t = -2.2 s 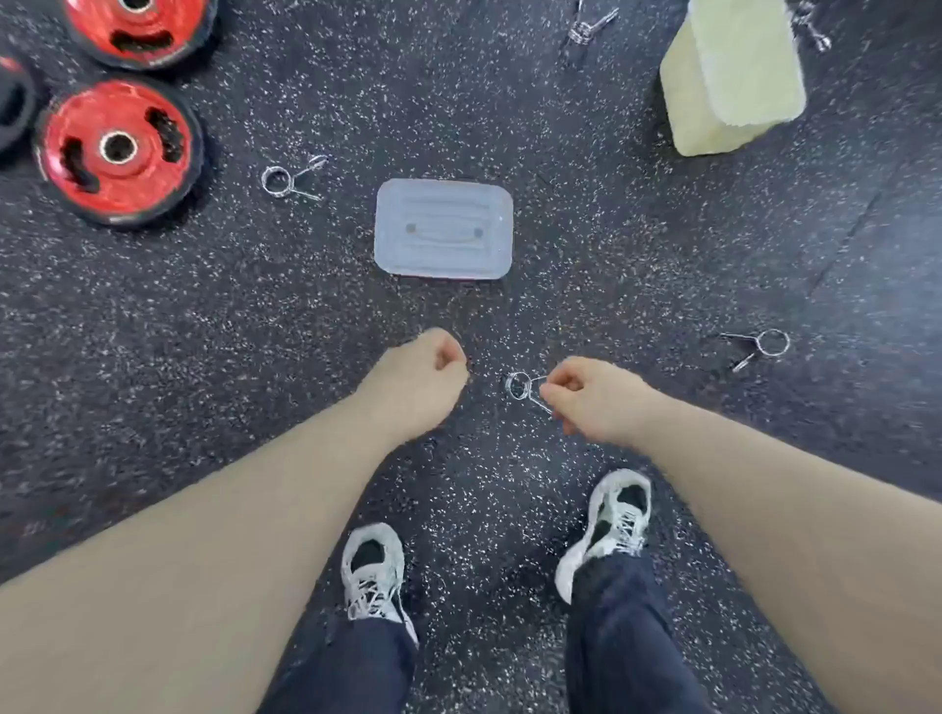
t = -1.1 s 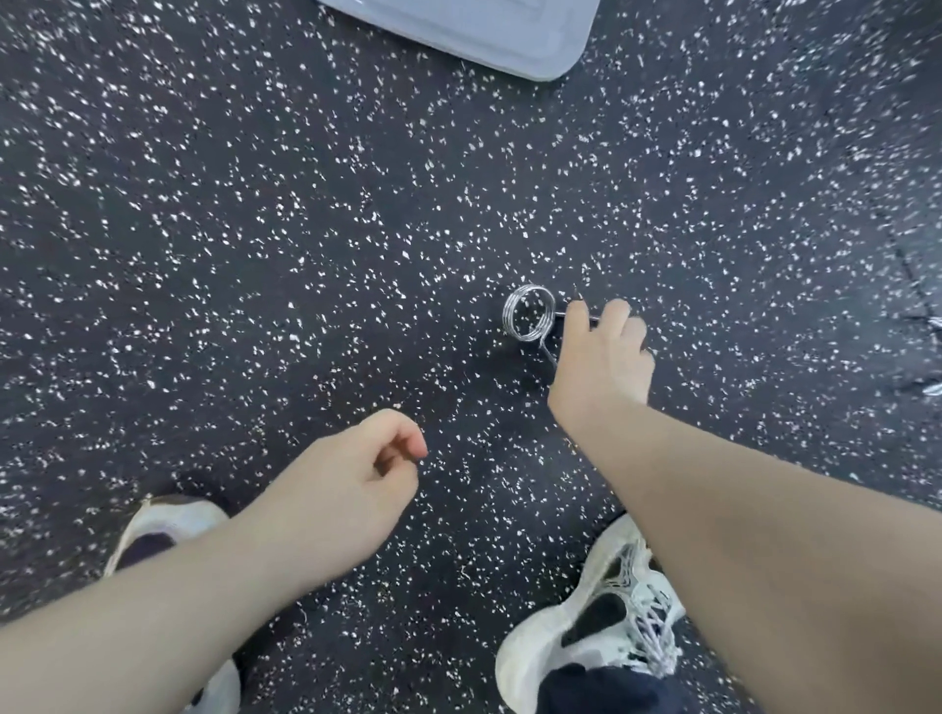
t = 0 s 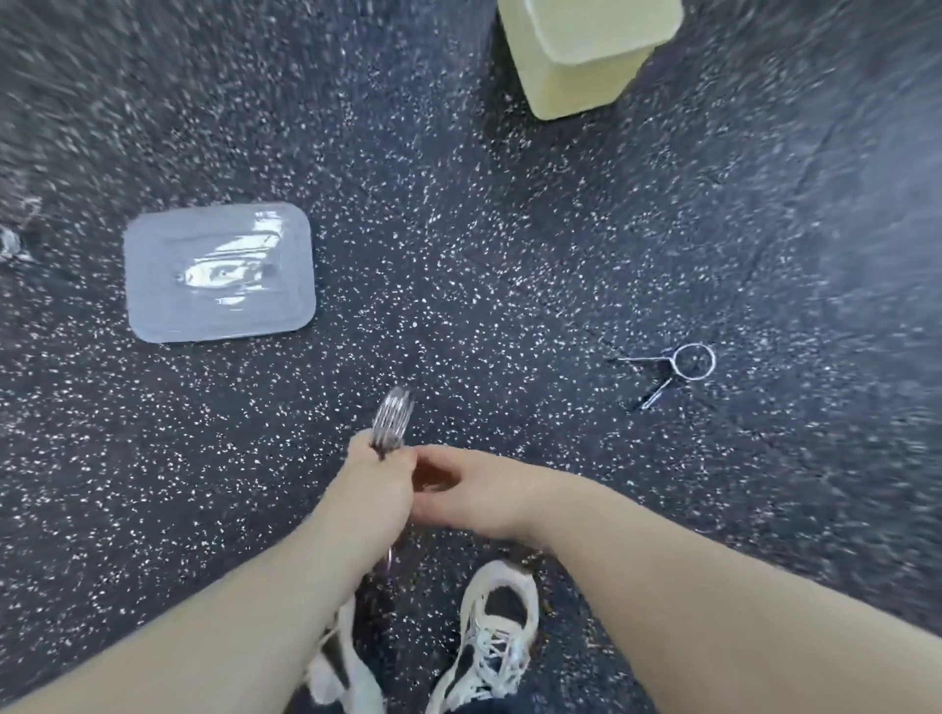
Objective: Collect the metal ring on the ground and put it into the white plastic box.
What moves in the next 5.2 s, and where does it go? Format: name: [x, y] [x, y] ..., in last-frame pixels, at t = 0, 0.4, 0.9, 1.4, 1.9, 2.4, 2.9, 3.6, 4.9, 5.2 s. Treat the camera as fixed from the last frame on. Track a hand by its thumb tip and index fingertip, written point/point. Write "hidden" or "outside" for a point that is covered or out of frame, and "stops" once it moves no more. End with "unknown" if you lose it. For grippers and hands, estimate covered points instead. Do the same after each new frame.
metal spring collar clip: [390, 431] [503, 306] [553, 308] [601, 335] [775, 142] outside outside [575, 24] outside outside
metal spring collar clip: [679, 364] [679, 364] [679, 364] [678, 363] [702, 217] [688, 54] outside [556, 79] stops
left hand: [399, 443]/[391, 441] [498, 343]/[486, 330] [542, 338]/[541, 335] [594, 364]/[587, 359] [754, 217]/[762, 200] [734, 40]/outside outside [577, 31]/[569, 71] unknown
right hand: [392, 506]/[381, 471] [612, 393]/[605, 415] [653, 400]/[648, 423] [665, 388]/[664, 397] [727, 264]/[722, 273] [701, 94]/[691, 76] outside [587, 73]/[569, 52] outside/[583, 18] outside

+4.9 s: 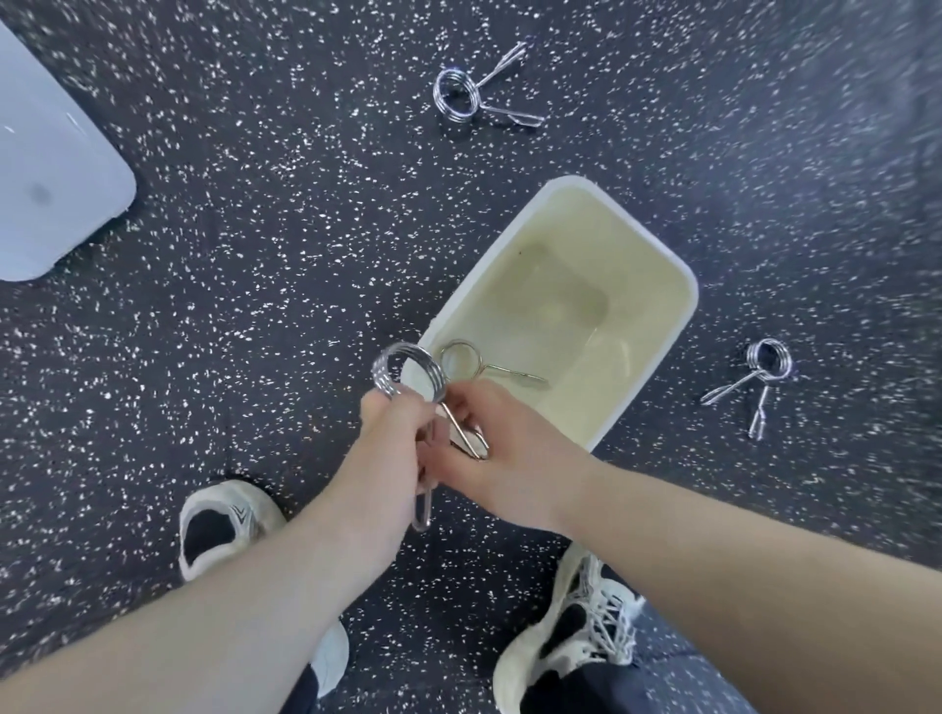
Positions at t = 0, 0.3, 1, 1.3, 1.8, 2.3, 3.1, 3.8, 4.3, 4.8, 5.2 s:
metal spring collar clip: [418, 390] [467, 379] [505, 340] [495, 343] stops
metal spring collar clip: [764, 369] [764, 369] [764, 369] [764, 369] [764, 369] [764, 369] [764, 369] [772, 297] [482, 217] [214, 242] [249, 253]
right hand: [414, 439]/[425, 415] [453, 400]/[462, 395] [488, 369]/[528, 327] [483, 371]/[518, 331] [524, 355]/[536, 313] [663, 344]/[671, 367] [726, 377]/[762, 415] [737, 341]/[758, 330] [507, 333]/[504, 228] [350, 203]/[347, 186] [488, 125]/[483, 76]

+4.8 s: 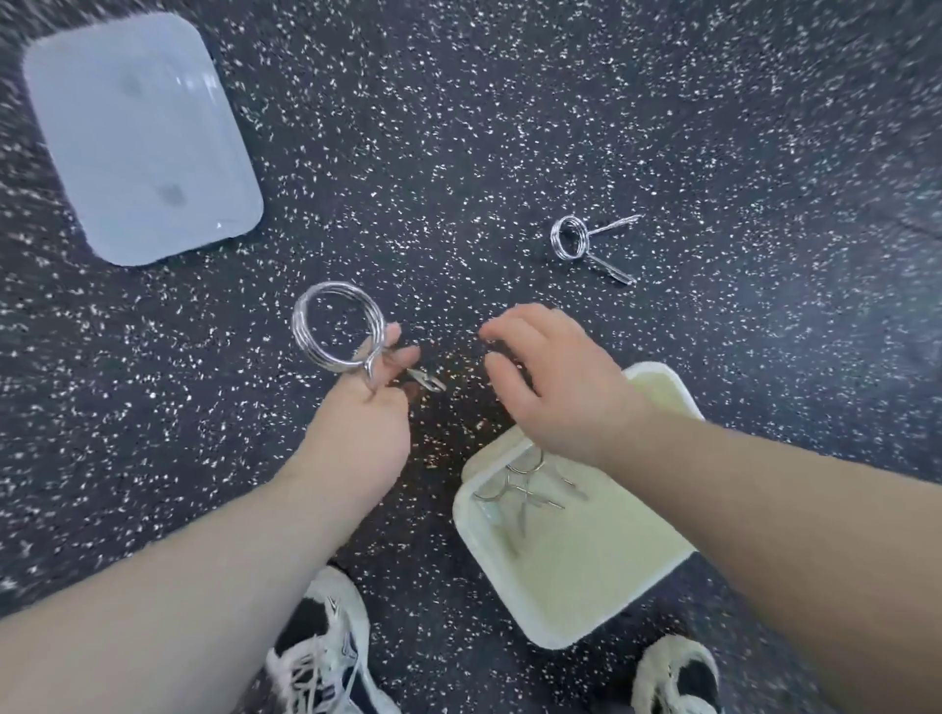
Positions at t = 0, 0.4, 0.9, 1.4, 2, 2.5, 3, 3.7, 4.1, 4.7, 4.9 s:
metal spring collar clip: [353, 342] [379, 356] [440, 375] [440, 369] [392, 421] [436, 526] [514, 520] [428, 521] [432, 521] [506, 522] [536, 521]
metal spring collar clip: [581, 241] [581, 241] [578, 242] [586, 245] [498, 339] [507, 549] [568, 526] [566, 443] stops
left hand: [401, 392]/[417, 356] [421, 370]/[423, 402] [455, 382]/[449, 414] [463, 380]/[455, 402] [447, 420]/[446, 406] [475, 555]/[486, 564] [549, 541]/[566, 554] [449, 526]/[460, 524] [452, 524]/[466, 529] [542, 514]/[559, 524] [570, 499]/[589, 530]
right hand: [490, 356]/[483, 327] [598, 287]/[604, 243] [588, 276]/[602, 225] [593, 275]/[605, 259] [493, 382]/[472, 394] [523, 571]/[519, 580] [587, 574]/[597, 516] [551, 482]/[603, 451] [558, 475]/[591, 440] [565, 478]/[558, 462] [564, 547]/[533, 522]

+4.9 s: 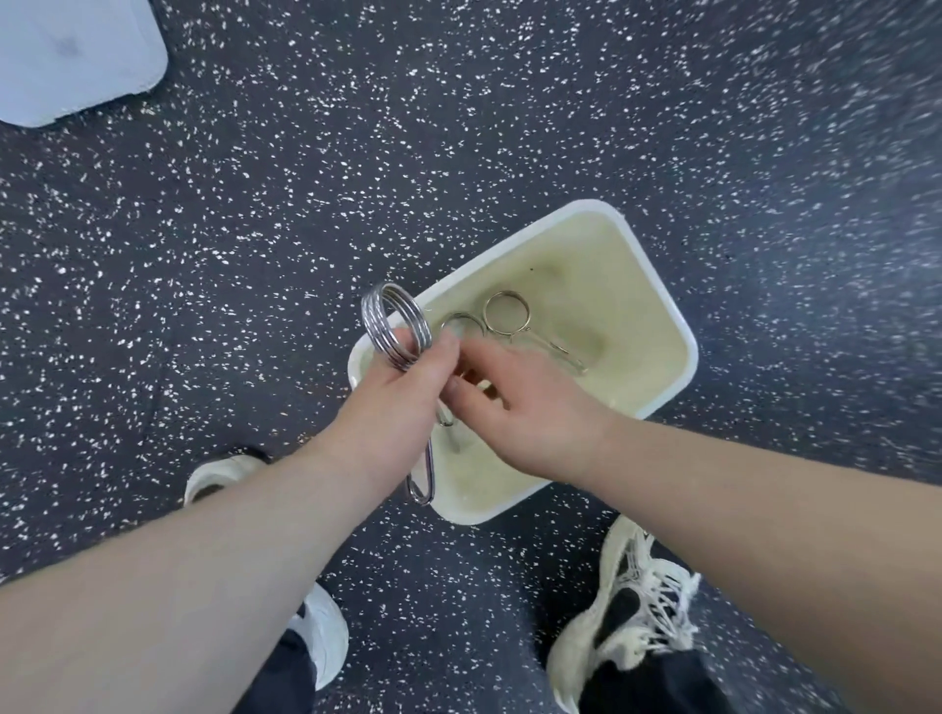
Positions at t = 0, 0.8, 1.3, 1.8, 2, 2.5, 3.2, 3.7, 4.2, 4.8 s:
metal spring collar clip: [405, 345] [549, 308] [559, 306] [551, 305] [550, 303] [549, 300] [545, 294] [546, 293] [520, 276] hidden
left hand: [459, 332]/[472, 358] [392, 346]/[376, 298] [369, 371]/[381, 355] [370, 368]/[380, 354] [370, 370]/[380, 356] [370, 367]/[381, 353] [371, 368]/[379, 356] [372, 370]/[379, 358] [298, 325]/[309, 294] outside
right hand: [439, 376]/[429, 371] [540, 340]/[576, 309] [549, 338]/[571, 310] [564, 347]/[567, 315] [580, 321]/[570, 308] [548, 311]/[554, 301] [527, 332]/[553, 305] [537, 325]/[551, 299] [496, 322]/[509, 347] [144, 198]/[190, 241]

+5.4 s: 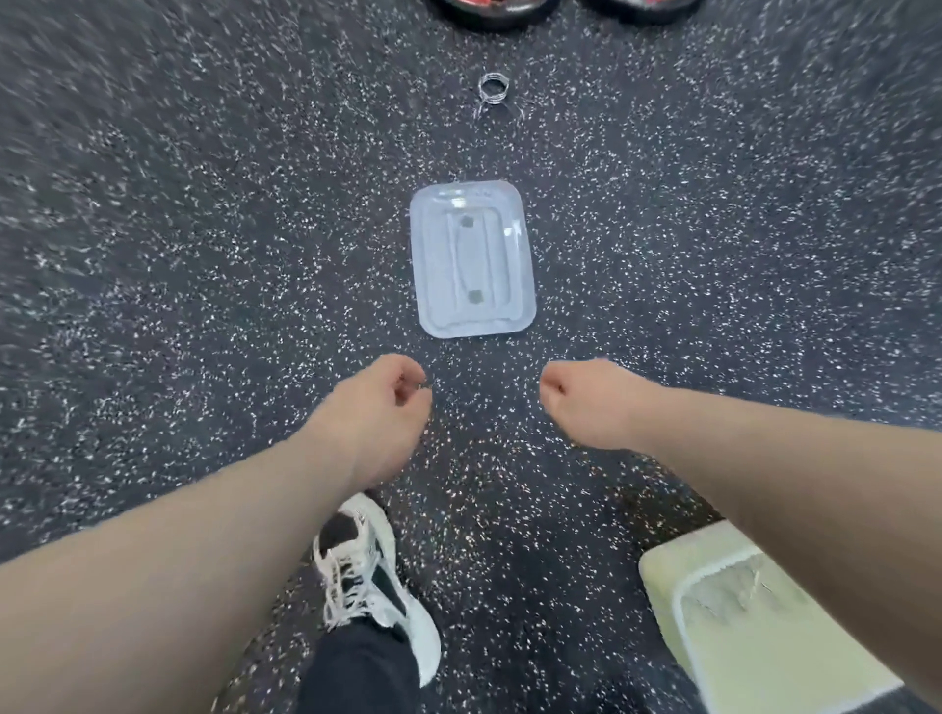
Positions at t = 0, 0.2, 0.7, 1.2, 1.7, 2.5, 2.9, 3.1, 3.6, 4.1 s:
metal spring collar clip: [493, 97] [493, 97] [493, 97] [493, 97] [494, 91] [430, 158] [351, 215] [298, 248] [379, 373] [568, 451]
left hand: [429, 382]/[428, 370] [374, 301]/[382, 299] [324, 166]/[339, 169] [400, 154]/[411, 154] [442, 165]/[452, 161] [433, 159]/[379, 133] [341, 172]/[347, 216] [289, 188]/[284, 237] [399, 328]/[375, 361] [561, 417]/[553, 422]
right hand: [546, 381]/[544, 401] [509, 304]/[512, 325] [469, 151]/[476, 167] [511, 103]/[515, 102] [509, 118]/[521, 129] [480, 170]/[496, 154] [408, 212]/[415, 222] [345, 238]/[357, 248] [392, 399]/[404, 356] [577, 494]/[578, 451]

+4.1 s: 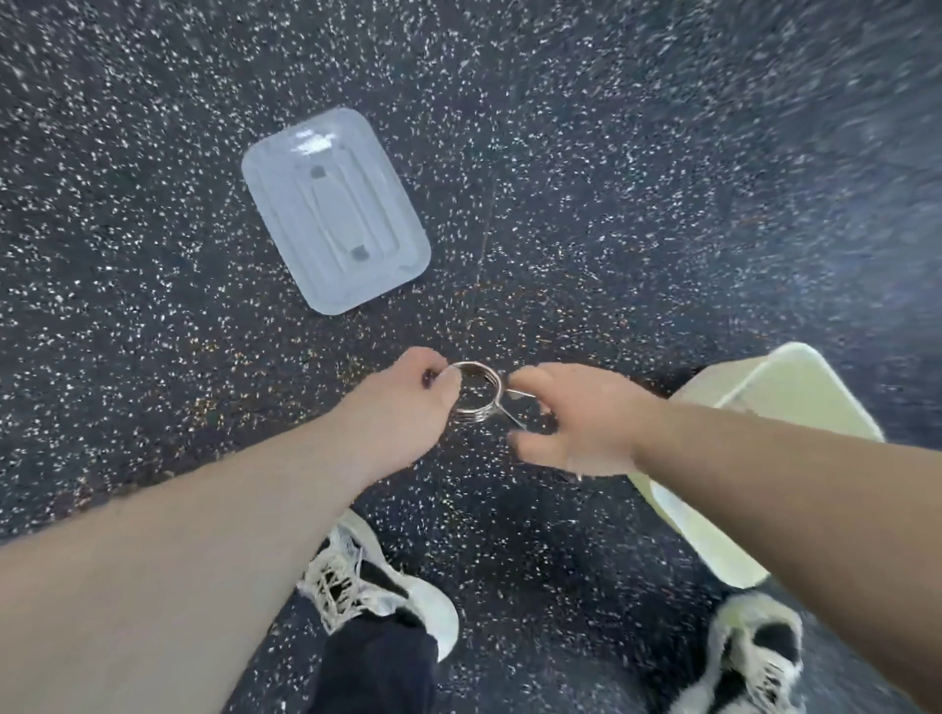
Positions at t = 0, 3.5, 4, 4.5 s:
metal spring collar clip: [484, 393] [680, 447] [686, 447] [701, 451]
right hand: [506, 435]/[501, 385] [700, 480]/[699, 429] [693, 481]/[707, 430] [728, 439]/[734, 431]

